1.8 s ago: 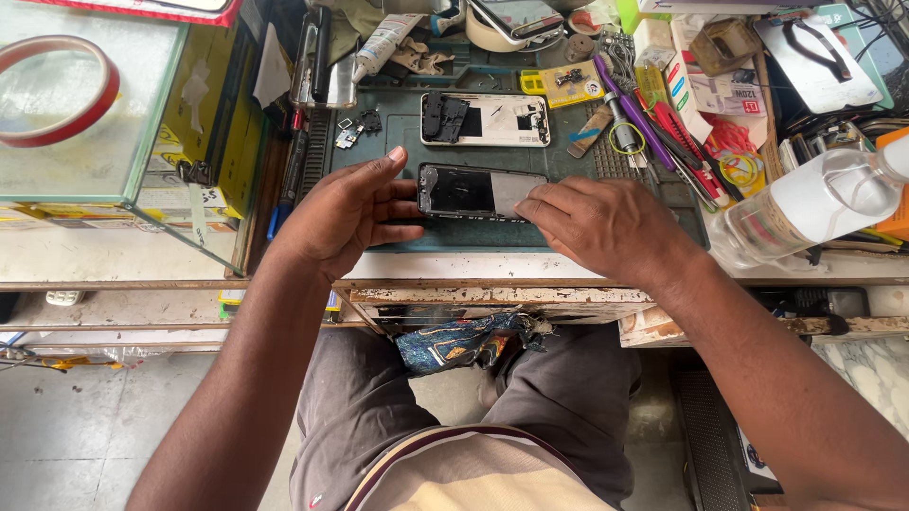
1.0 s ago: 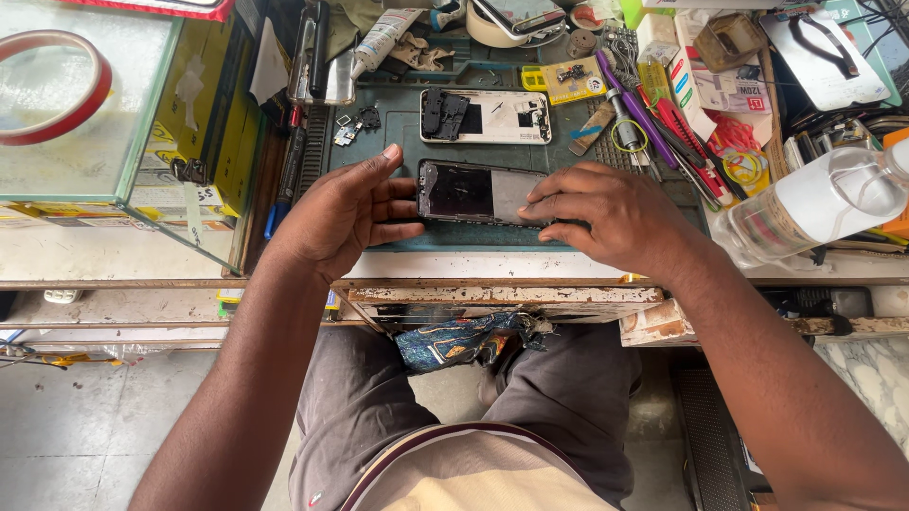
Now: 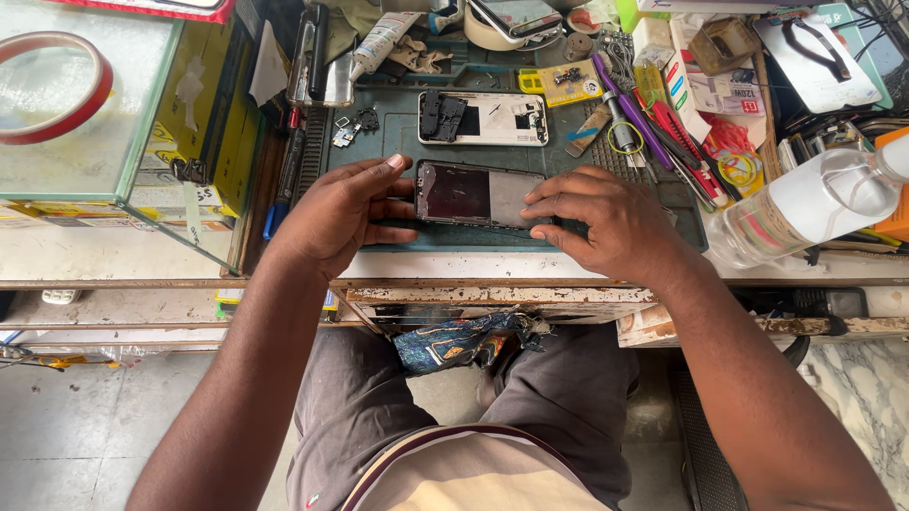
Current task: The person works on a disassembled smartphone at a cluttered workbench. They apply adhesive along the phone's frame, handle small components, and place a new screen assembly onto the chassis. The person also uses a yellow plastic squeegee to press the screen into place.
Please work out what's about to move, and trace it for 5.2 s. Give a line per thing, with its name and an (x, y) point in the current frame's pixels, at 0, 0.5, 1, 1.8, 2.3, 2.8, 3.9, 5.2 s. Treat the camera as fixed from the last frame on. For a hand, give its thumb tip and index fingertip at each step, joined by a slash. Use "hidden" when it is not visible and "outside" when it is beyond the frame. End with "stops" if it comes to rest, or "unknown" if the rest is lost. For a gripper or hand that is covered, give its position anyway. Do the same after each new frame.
black and grey phone chassis: (484, 196) (494, 187) (487, 197) (488, 190) (482, 196) (482, 203) (445, 209) (485, 204)
left hand: (396, 157)/(415, 166) (435, 183)/(422, 141) (438, 192)/(409, 156) (428, 196)/(404, 149) (420, 205)/(396, 160) (403, 226)/(362, 164) (399, 253)/(384, 209) (427, 234)/(402, 214)
right hand: (535, 236)/(532, 216) (544, 229)/(534, 213) (549, 230)/(538, 220) (543, 227)/(532, 217) (451, 169)/(428, 124) (440, 178)/(419, 147) (436, 191)/(433, 165) (544, 204)/(531, 166)

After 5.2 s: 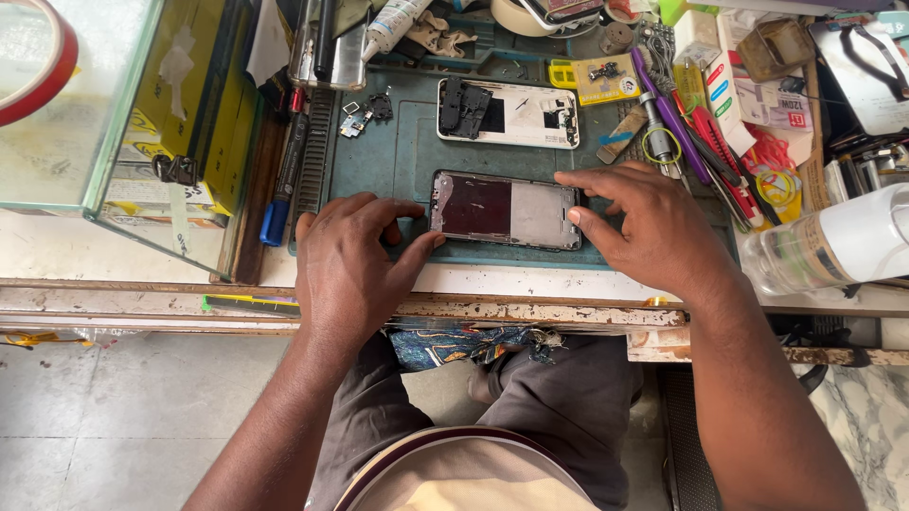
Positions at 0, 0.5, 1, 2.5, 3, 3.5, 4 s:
tiny phone component: hidden hidden hidden (538, 105) (547, 87) (561, 50) (547, 51)
left hand: (440, 241)/(414, 216) (439, 242)/(411, 218) (447, 236)/(411, 211) (527, 107)/(519, 93) (523, 107)/(523, 87) (540, 43)/(535, 45) (543, 47)/(544, 53)
right hand: (571, 217)/(560, 173) (581, 207)/(570, 164) (538, 104)/(533, 90) (550, 113)/(549, 93) (551, 95)/(560, 68) (566, 58)/(588, 27) (549, 72)/(561, 29)

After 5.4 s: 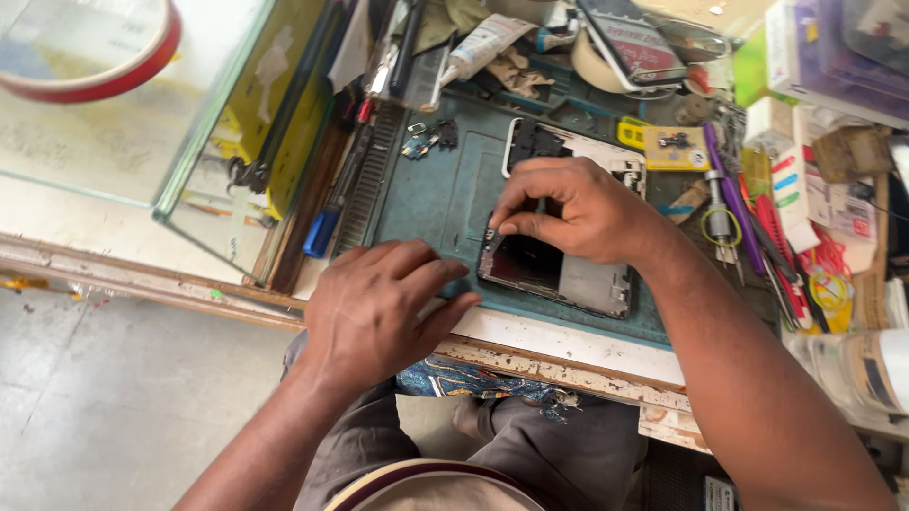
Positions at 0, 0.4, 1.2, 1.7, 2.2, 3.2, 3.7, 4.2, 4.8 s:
left hand: (472, 297)/(453, 272) (474, 305)/(456, 274) (477, 309)/(458, 276) (487, 322)/(467, 266) (489, 326)/(474, 254) stops

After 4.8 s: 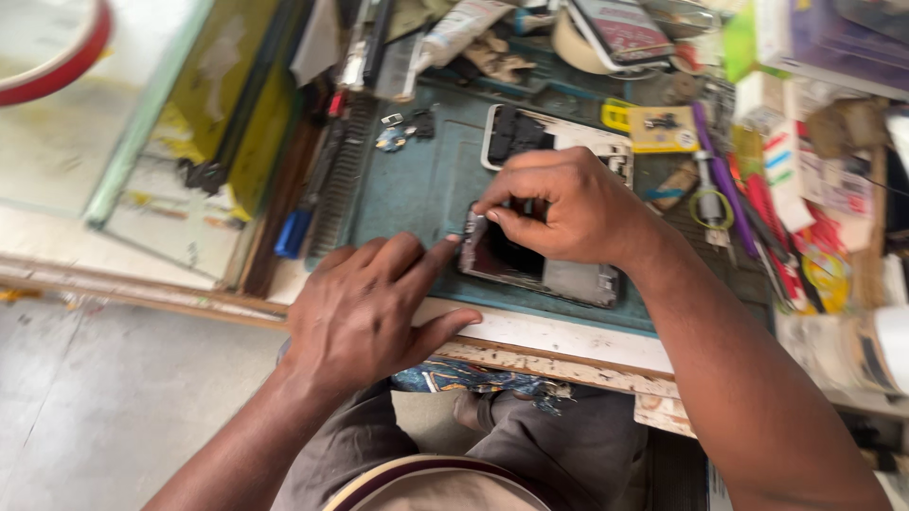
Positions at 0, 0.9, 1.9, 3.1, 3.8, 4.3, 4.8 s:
clear plastic film: hidden (691, 309) (691, 309) (684, 301) (666, 302) (360, 440) hidden
small yellow tape piece: hidden (694, 386) (683, 380) (725, 335) (721, 371) (535, 436) (537, 417)
left hand: (474, 318)/(447, 243) (467, 313)/(444, 241) (458, 299)/(436, 244) (454, 295)/(433, 258) (462, 331)/(448, 262) (429, 411)/(433, 406) unknown
right hand: (499, 218)/(487, 209) (857, 25)/(846, 41) (683, 385)/(694, 374) (727, 333)/(744, 338) (721, 341)/(735, 331) (539, 437)/(556, 412) (549, 366)/(539, 349)

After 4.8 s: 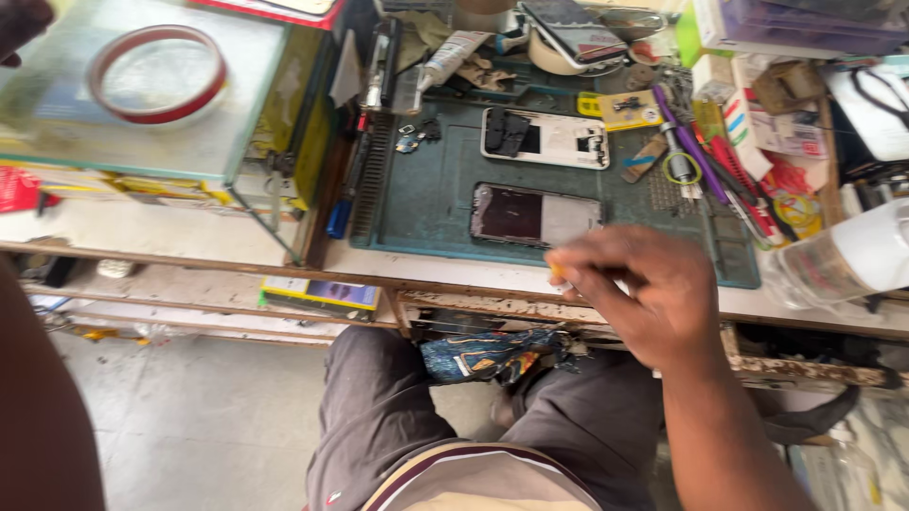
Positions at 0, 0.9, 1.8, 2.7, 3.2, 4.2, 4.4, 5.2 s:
white adhesive tube: (452, 55) (452, 55) hidden (580, 69) (555, 73) (542, 76) (547, 75) (555, 95)
small white tube cap: hidden hidden hidden (635, 43) (630, 42) (660, 101) (656, 126) hidden
right hand: (563, 261)/(553, 244) (458, 59)/(440, 38) unknown

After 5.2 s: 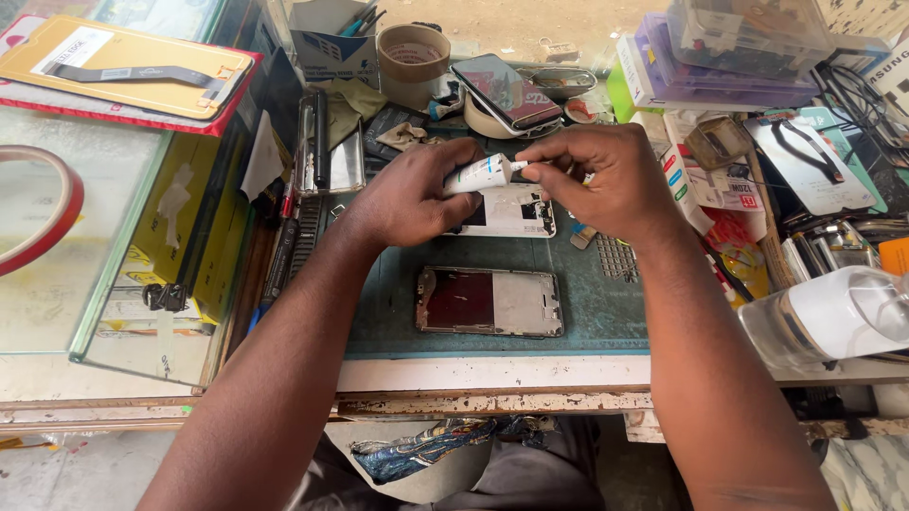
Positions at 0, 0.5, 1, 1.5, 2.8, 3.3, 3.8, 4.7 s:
white adhesive tube: (474, 176) (478, 178) (471, 161) (466, 158) (474, 158) (466, 151) (465, 145) (478, 150)
left hand: (469, 205)/(473, 176) (467, 207)/(473, 160) (464, 188)/(464, 145) (456, 190)/(460, 147) (460, 185)/(467, 125) (457, 181)/(458, 132) (468, 170)/(460, 141) (484, 175)/(479, 101)
right hand: (531, 173)/(526, 158) (539, 171)/(541, 172) (583, 124)/(580, 138) (569, 129)/(556, 130) (596, 147)/(593, 167) (565, 221)/(592, 223) (578, 193)/(585, 191) (491, 191)/(483, 168)

